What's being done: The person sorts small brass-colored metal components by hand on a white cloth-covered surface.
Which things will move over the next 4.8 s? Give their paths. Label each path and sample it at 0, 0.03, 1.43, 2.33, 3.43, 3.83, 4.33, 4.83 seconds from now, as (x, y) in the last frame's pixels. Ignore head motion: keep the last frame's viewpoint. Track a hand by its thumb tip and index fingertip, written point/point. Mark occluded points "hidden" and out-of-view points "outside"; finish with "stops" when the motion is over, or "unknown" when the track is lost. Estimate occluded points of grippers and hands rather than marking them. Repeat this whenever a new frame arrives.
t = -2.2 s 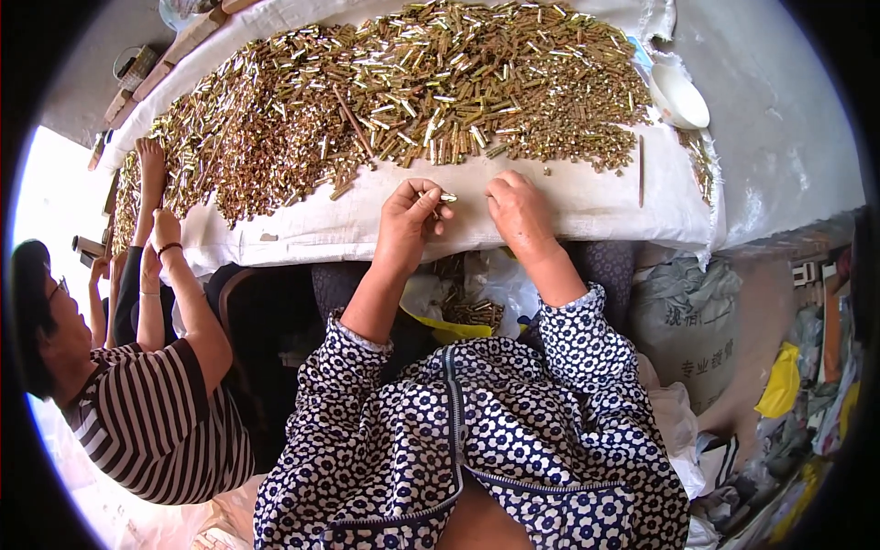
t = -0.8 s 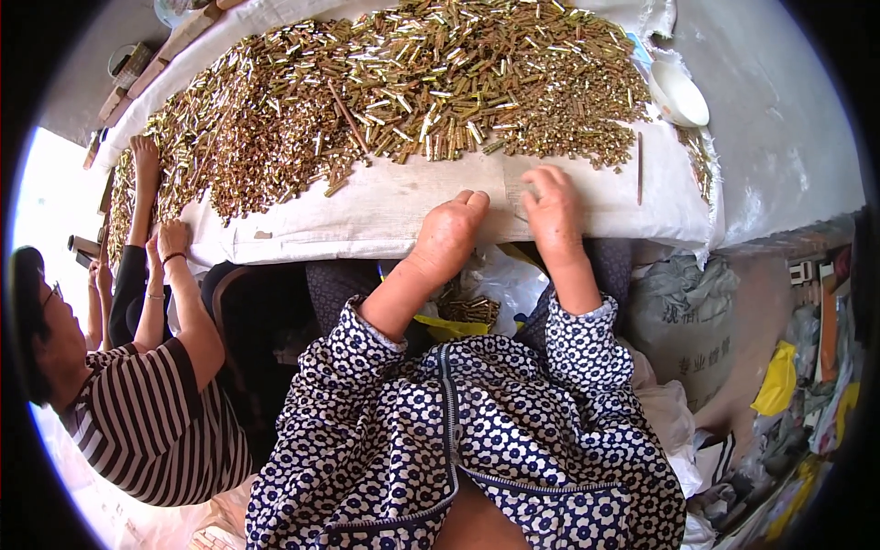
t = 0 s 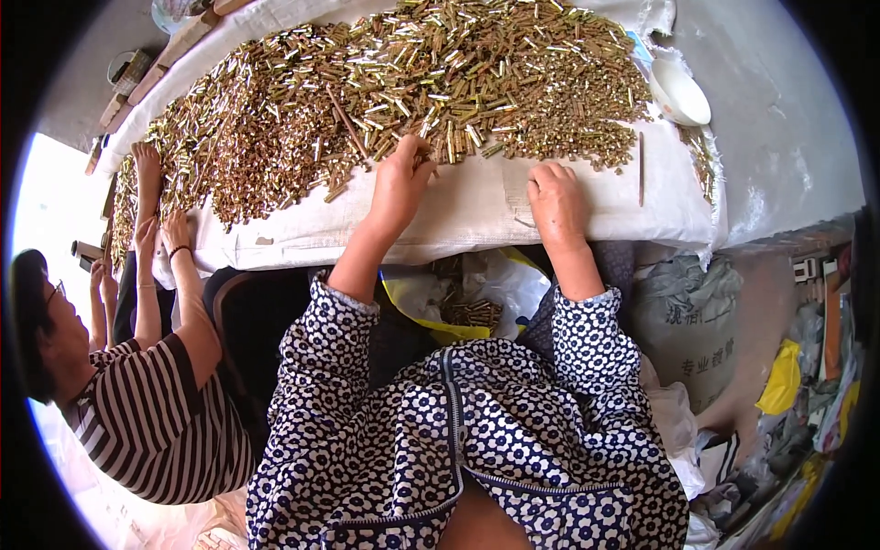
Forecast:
small brass tube: (430, 166) (434, 169) (487, 215) hidden hidden hidden hidden hidden
left hand: (429, 161)/(423, 149) (434, 165)/(428, 155) (473, 220)/(475, 213) (436, 154)/(433, 138) (438, 189)/(438, 189) (439, 193)/(438, 191) (441, 196)/(441, 194) (446, 201)/(446, 201)
right hand: (535, 180)/(537, 176) (534, 181)/(536, 176) (498, 219)/(492, 210) (534, 170)/(535, 158) (466, 211)/(463, 201) (471, 211)/(466, 203) (471, 215)/(469, 206) (475, 218)/(474, 210)

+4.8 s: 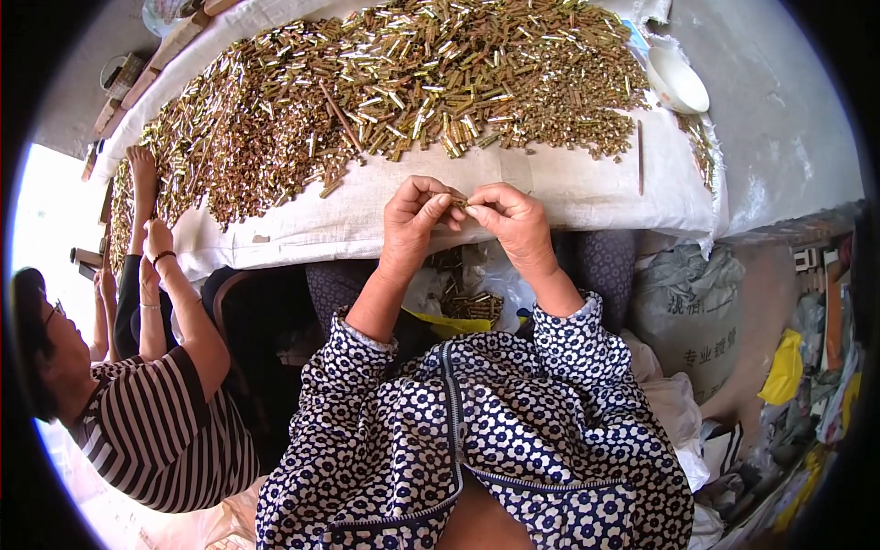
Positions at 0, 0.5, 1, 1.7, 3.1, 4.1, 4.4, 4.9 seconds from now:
small brass tube: hidden hidden hidden hidden (440, 172) (458, 194) (463, 194) hidden
left hand: (444, 193)/(444, 193) (443, 197)/(443, 197) (445, 193)/(443, 196) (463, 201)/(456, 201) (431, 163)/(435, 159) (440, 184)/(443, 184) (446, 182)/(447, 181) (478, 208)/(480, 200)
right hand: (474, 210)/(472, 202) (476, 209)/(471, 205) (477, 212)/(474, 206) (477, 213)/(478, 206) (485, 193)/(483, 185) (477, 202)/(478, 196) (480, 203)/(482, 198) (533, 185)/(532, 170)

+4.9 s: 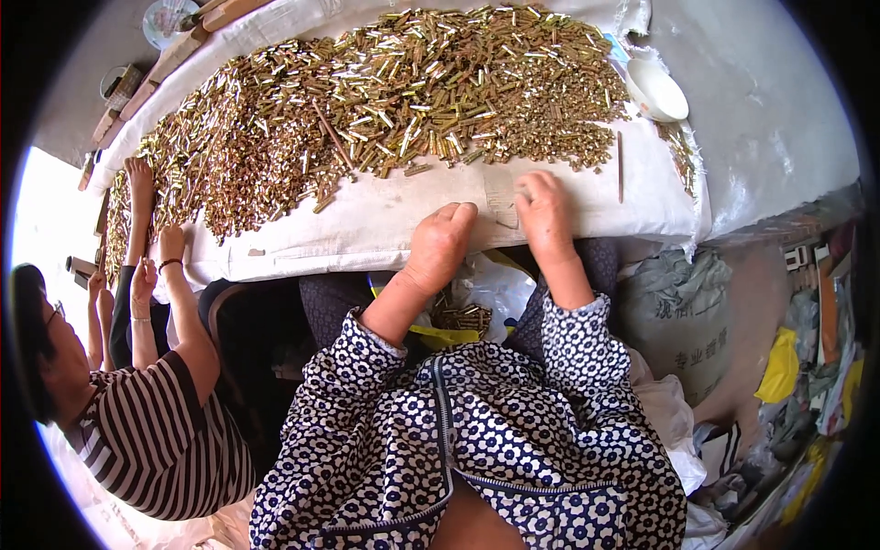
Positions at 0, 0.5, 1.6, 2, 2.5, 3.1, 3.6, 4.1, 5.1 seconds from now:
left hand: (464, 223)/(466, 215) (416, 195)/(422, 191) (440, 223)/(437, 219) (437, 217)/(436, 217) (460, 224)/(459, 221) (459, 198)/(455, 188) (465, 167)/(468, 154) (426, 183)/(433, 176) (405, 180)/(408, 180)
right hand: (517, 199)/(516, 185) (533, 175)/(533, 164) (462, 220)/(459, 209) (461, 220)/(458, 211) (483, 222)/(478, 213) (547, 182)/(553, 166) (524, 176)/(521, 166) (526, 174)/(521, 164) (621, 184)/(629, 171)

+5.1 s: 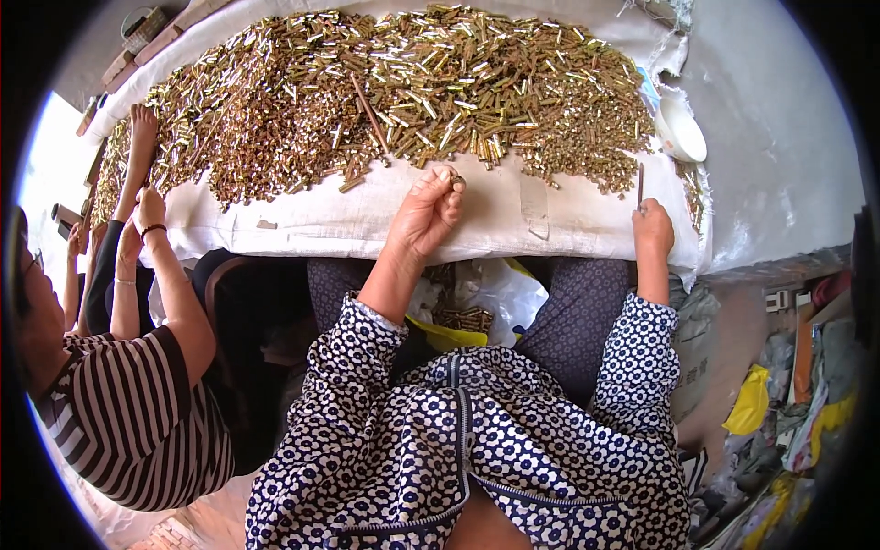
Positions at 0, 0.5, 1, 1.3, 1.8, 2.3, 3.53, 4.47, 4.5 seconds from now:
thin brown rod: (639, 194) (607, 178) (551, 176) (551, 177) (597, 183) stops
small brass tube: (457, 180) (459, 179) (488, 191) (484, 196) (493, 203) (501, 218) hidden hidden hidden
left hand: (442, 172)/(444, 173) (447, 169)/(450, 177) (480, 188)/(483, 186) (480, 195)/(481, 187) (489, 204)/(490, 198) (496, 220)/(497, 207) (474, 157)/(478, 149) (492, 155)/(498, 135) (489, 159)/(497, 137)
right hand: (636, 212)/(646, 200) (599, 218)/(607, 202) (547, 214)/(554, 194) (532, 213)/(539, 194) (502, 209)/(505, 200) (511, 226)/(511, 226) (559, 194)/(558, 187) (557, 208)/(558, 199) (557, 208)/(557, 200)

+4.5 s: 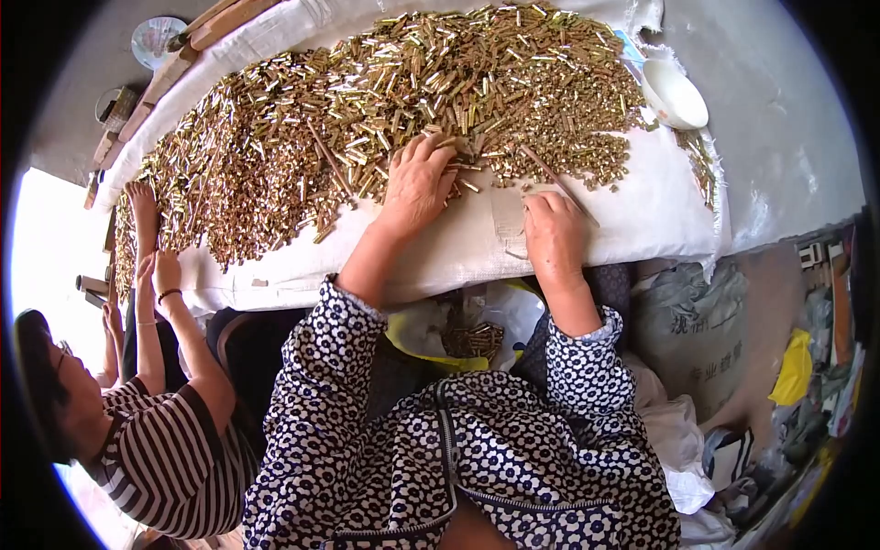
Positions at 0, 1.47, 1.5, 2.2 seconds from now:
small brass tube: hidden (430, 217) (431, 218) (448, 242)
left hand: (450, 173)/(454, 149) (431, 227)/(432, 220) (431, 227)/(433, 220) (433, 234)/(437, 230)
right hand: (532, 209)/(530, 200) (488, 240)/(487, 236) (486, 240)/(485, 236) (467, 248)/(468, 237)

